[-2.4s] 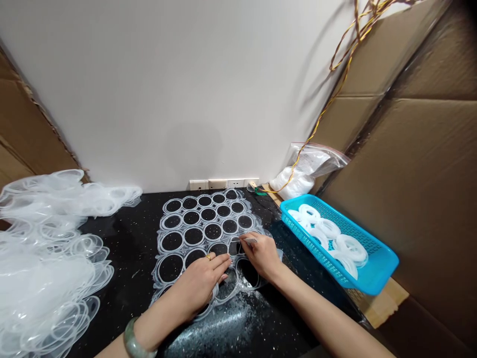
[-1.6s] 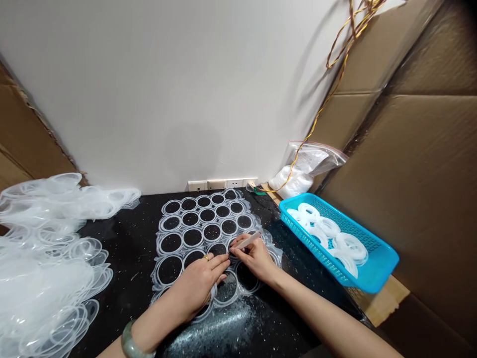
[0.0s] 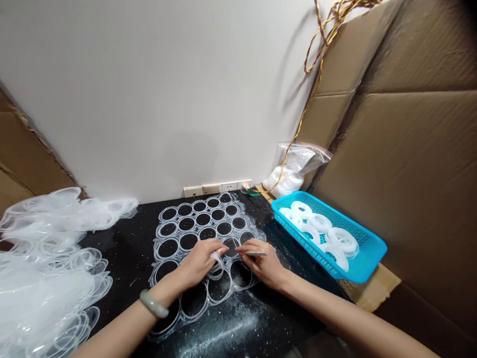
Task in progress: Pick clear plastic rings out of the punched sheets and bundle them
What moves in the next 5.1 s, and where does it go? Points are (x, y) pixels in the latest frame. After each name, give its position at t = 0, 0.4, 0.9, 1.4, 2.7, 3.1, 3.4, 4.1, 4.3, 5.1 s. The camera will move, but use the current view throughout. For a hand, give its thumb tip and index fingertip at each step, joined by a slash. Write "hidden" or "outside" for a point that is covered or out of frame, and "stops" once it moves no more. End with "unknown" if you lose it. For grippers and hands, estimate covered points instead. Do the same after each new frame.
slim white picking tool: (252, 253) (260, 236) (251, 226) (249, 229) (253, 229) (254, 227) (230, 239) (206, 257) (209, 256) (197, 265)
bundle of clear plastic rings: (216, 266) (228, 248) (228, 246) (231, 249) (202, 296) outside (146, 337) (160, 354) stops
left hand: (226, 249)/(230, 256) (230, 245)/(232, 247) (239, 237)/(236, 244) (236, 248)/(238, 252) (207, 279)/(217, 275) (140, 301)/(116, 325) (171, 297)/(184, 291) (184, 309)/(197, 298) stops
right hand: (242, 253)/(235, 255) (242, 239)/(238, 239) (238, 230)/(235, 230) (239, 231)/(236, 231) (242, 232)/(238, 231) (245, 231)/(242, 232) (213, 253)/(212, 251) (189, 274)/(191, 276) (189, 275)/(191, 277) (186, 266)/(186, 271)

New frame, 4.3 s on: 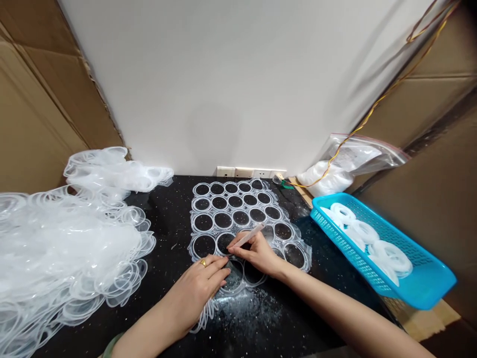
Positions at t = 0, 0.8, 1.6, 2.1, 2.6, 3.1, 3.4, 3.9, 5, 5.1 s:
slim white picking tool: (247, 237) (234, 242) (239, 223) (235, 227) (234, 230) (250, 232) (255, 232) (237, 253) (283, 266) (275, 280)
bundle of clear plastic rings: (206, 313) (205, 311) (193, 298) (191, 301) (192, 301) (193, 299) (192, 298) (195, 298) (196, 291) (200, 277)
single clear plastic ring: hidden hidden hidden hidden hidden (227, 244) (226, 244) (223, 244) (248, 245) (249, 247)
left hand: (225, 280)/(234, 272) (223, 277)/(235, 272) (211, 267)/(223, 263) (208, 269)/(221, 263) (210, 268)/(219, 263) (206, 267)/(218, 263) (210, 263)/(219, 262) (212, 264)/(220, 262) (214, 260)/(219, 262) (221, 254)/(225, 258)
right hand: (228, 250)/(229, 251) (224, 241)/(222, 245) (224, 239)/(223, 240) (221, 242)/(219, 244) (222, 243)/(218, 247) (242, 241)/(238, 243) (238, 237)/(237, 238) (226, 239)/(223, 240) (263, 263)/(266, 258) (258, 268)/(259, 266)

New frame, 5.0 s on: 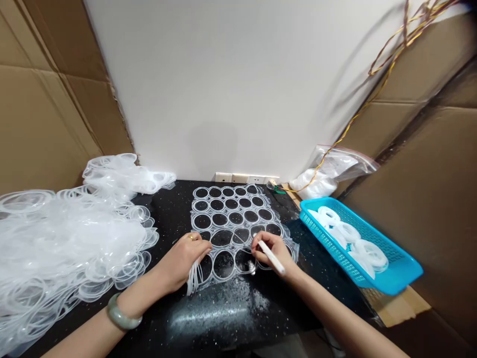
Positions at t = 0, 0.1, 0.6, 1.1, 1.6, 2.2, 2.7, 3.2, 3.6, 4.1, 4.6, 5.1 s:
slim white picking tool: (271, 257) (263, 268) (252, 270) (254, 247) (255, 248) (272, 232) (248, 218) (214, 211) (216, 211) (213, 215) (209, 226) (202, 228)
bundle of clear plastic rings: (195, 275) (198, 264) (221, 245) (198, 268) (164, 292) (164, 244) (186, 274) stops
single clear plastic ring: (241, 239) (242, 240) (233, 243) (220, 255) (187, 247) hidden hidden hidden hidden hidden hidden hidden
left hand: (211, 250)/(216, 253) (217, 244)/(220, 249) (236, 238)/(230, 244) (219, 250)/(212, 259) (175, 262)/(178, 263) (189, 213)/(191, 216) (204, 250)/(214, 246) (199, 251)/(209, 242) stops
right hand: (253, 254)/(256, 250) (249, 258)/(250, 256) (240, 252)/(238, 253) (242, 245)/(242, 240) (243, 246)/(243, 240) (258, 222)/(250, 223) (233, 222)/(232, 223) (200, 222)/(203, 226) (201, 221)/(203, 226) (201, 223)/(202, 229) (201, 227)/(199, 231) (193, 227)/(193, 233)

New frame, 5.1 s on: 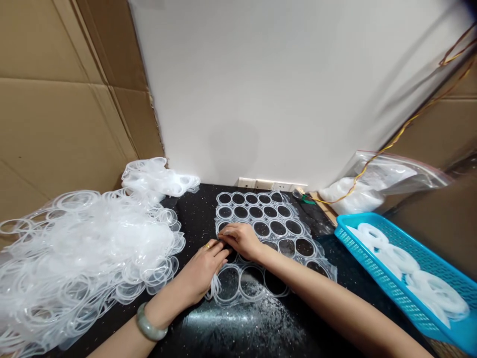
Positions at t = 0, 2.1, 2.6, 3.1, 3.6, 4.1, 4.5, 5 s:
punched clear plastic sheet: (262, 238) (280, 179) (249, 153) (263, 246) (259, 248) stops
slim white picking tool: (228, 237) (413, 143) (349, 104) (349, 280) (308, 258) (318, 285) (264, 284) (262, 289)
bundle of clear plastic rings: (213, 287) (181, 135) (170, 107) (177, 333) outside outside stops
left hand: (225, 260)/(233, 253) (197, 125)/(197, 125) (190, 93)/(188, 96) (190, 298)/(195, 284) (237, 336)/(252, 319) (231, 345)/(246, 331) (230, 347)/(246, 329) (231, 344)/(246, 327)
right hand: (219, 235)/(219, 241) (384, 135)/(380, 136) (334, 107)/(337, 109) (334, 265)/(331, 265) (288, 261)/(271, 259) (284, 287)/(266, 279) (242, 299)/(238, 299) (241, 300)/(237, 304)

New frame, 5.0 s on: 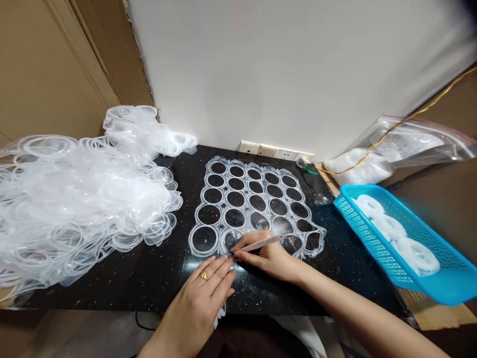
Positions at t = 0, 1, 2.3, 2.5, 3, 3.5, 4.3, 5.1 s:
slim white picking tool: (259, 245) (273, 221) (251, 208) (273, 232) (259, 210) (255, 214) (235, 227) (253, 209)
bundle of clear plastic rings: (220, 314) (219, 315) (194, 309) (190, 310) (193, 306) (184, 319) (184, 316) (217, 288)
left hand: (226, 286)/(240, 274) (225, 289)/(239, 276) (206, 272)/(217, 262) (204, 273)/(213, 264) (205, 272)/(217, 263) (193, 290)/(207, 277) (191, 286)/(205, 274) (232, 257)/(242, 247)
right hand: (237, 253)/(233, 256) (252, 212)/(242, 210) (224, 222)/(222, 221) (248, 240)/(243, 238) (236, 223)/(237, 222) (233, 227)/(231, 226) (215, 234)/(212, 237) (237, 221)/(237, 222)

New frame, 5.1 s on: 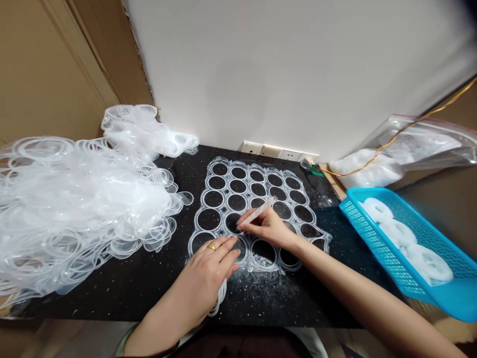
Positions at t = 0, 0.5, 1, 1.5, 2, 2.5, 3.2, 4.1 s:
slim white picking tool: (256, 214) (258, 225) (258, 231) (282, 161) (258, 193) (256, 220) (268, 157) (255, 174)
bundle of clear plastic rings: (218, 298) (221, 295) (222, 297) (223, 293) (224, 257) (224, 259) (221, 223) (226, 216)
left hand: (234, 265)/(244, 254) (234, 260)/(244, 250) (233, 261)/(244, 252) (236, 259)/(246, 254) (235, 232)/(241, 221) (236, 232)/(241, 224) (232, 207)/(240, 197) (235, 205)/(242, 200)
right hand: (239, 227)/(239, 227) (241, 232)/(237, 234) (244, 221)/(235, 218) (263, 168)/(260, 168) (241, 203)/(240, 204) (242, 213)/(234, 212) (252, 165)/(250, 168) (239, 185)/(237, 187)

